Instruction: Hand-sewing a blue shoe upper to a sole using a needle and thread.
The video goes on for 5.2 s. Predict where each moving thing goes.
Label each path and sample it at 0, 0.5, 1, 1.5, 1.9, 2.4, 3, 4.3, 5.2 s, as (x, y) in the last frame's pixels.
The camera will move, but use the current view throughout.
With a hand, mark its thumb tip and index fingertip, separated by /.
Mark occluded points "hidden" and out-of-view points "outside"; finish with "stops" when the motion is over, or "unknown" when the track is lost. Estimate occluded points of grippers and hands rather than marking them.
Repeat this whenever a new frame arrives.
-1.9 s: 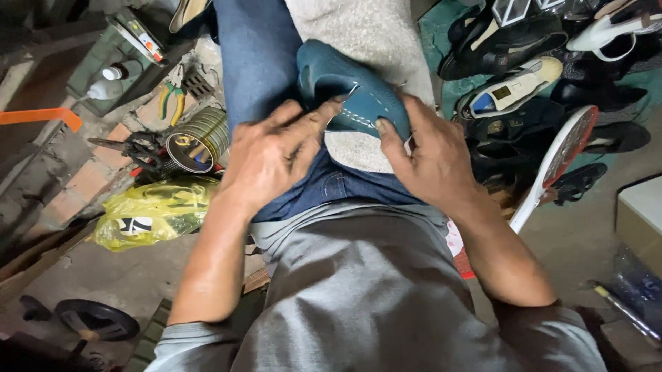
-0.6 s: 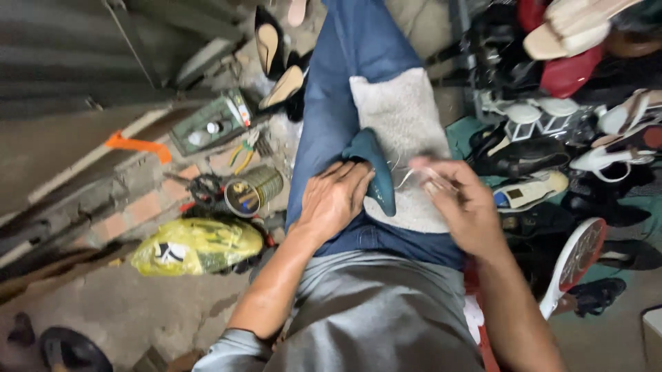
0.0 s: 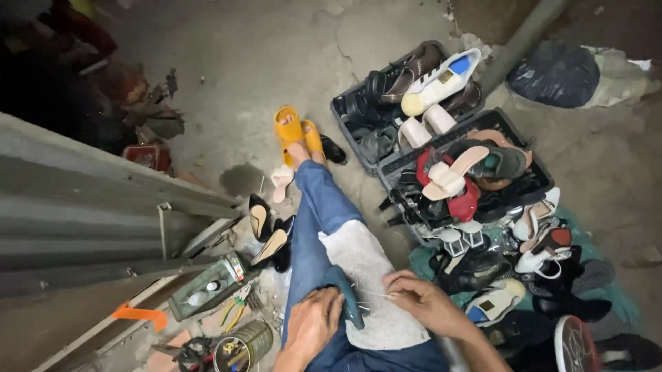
blue shoe with white stitching: (344, 293) (354, 297) (350, 297) (359, 292) (359, 292) (368, 283) (373, 283) (363, 284) (379, 284)
stitching awl needle: hidden (370, 313) (364, 310) (330, 310) (330, 318) (351, 305) (361, 300) (365, 301) (361, 290)
white sewing thread: (372, 293) (369, 296) (365, 294) (349, 298) (347, 297) (361, 286) (371, 290) (386, 276) (371, 294)
left hand: (340, 301)/(339, 295) (350, 304)/(350, 300) (346, 307)/(335, 313) (343, 312)/(324, 325) (339, 314)/(337, 331) (363, 305)/(366, 296) (369, 302)/(370, 298) (365, 306)/(367, 296) (361, 312)/(366, 293)
right hand: (392, 300)/(389, 301) (378, 298)/(370, 288) (374, 300)/(363, 273) (421, 311)/(405, 304) (384, 309)/(375, 274) (387, 299)/(383, 285) (399, 297)/(404, 300) (406, 277)/(397, 280) (413, 293)/(414, 294)

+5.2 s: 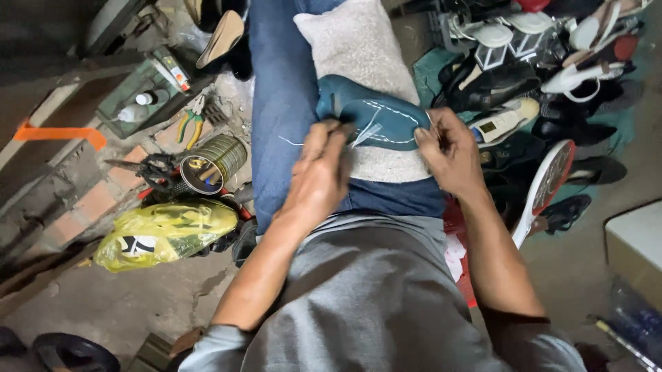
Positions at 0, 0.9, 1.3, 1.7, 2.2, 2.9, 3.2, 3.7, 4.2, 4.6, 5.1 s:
blue shoe with white stitching: (372, 114) (378, 111) (373, 115) (334, 107) (314, 104) (319, 107) (321, 103) (332, 120) (327, 112) (327, 121) (347, 107)
stitching awl needle: (350, 126) (378, 115) (369, 119) (332, 121) (308, 121) (327, 116) (334, 114) (349, 138) (253, 156) (264, 154) (327, 166)
white sewing thread: (364, 134) (380, 111) (380, 111) hidden hidden (345, 132) (351, 120) (356, 132) (300, 130) (311, 138) (340, 127)
left hand: (347, 156)/(355, 130) (363, 149)/(375, 129) (344, 152)/(367, 132) (323, 141)/(342, 123) (305, 137)/(314, 109) (309, 129)/(311, 121) (310, 113)/(308, 107) (329, 138)/(324, 132) (278, 155)/(252, 181) (281, 149)/(279, 168) (351, 161)/(338, 183)
right hand: (420, 129)/(419, 129) (416, 116)/(414, 135) (395, 138)/(404, 144) (356, 134)/(368, 137) (341, 131)/(349, 121) (358, 125)/(356, 122) (383, 119)/(370, 114) (366, 139)/(345, 107) (364, 137)/(354, 122) (411, 171)/(399, 174) (377, 139)/(385, 122)

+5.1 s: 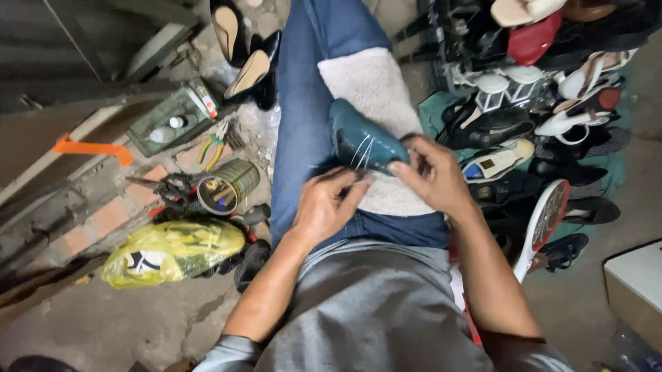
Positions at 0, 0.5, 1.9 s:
stitching awl needle: (350, 186) (357, 153) (361, 163)
left hand: (370, 182)/(358, 200) (362, 162)/(365, 156) (356, 184)/(362, 153)
right hand: (391, 166)/(397, 152) (388, 168)/(406, 168) (386, 174)/(380, 130)

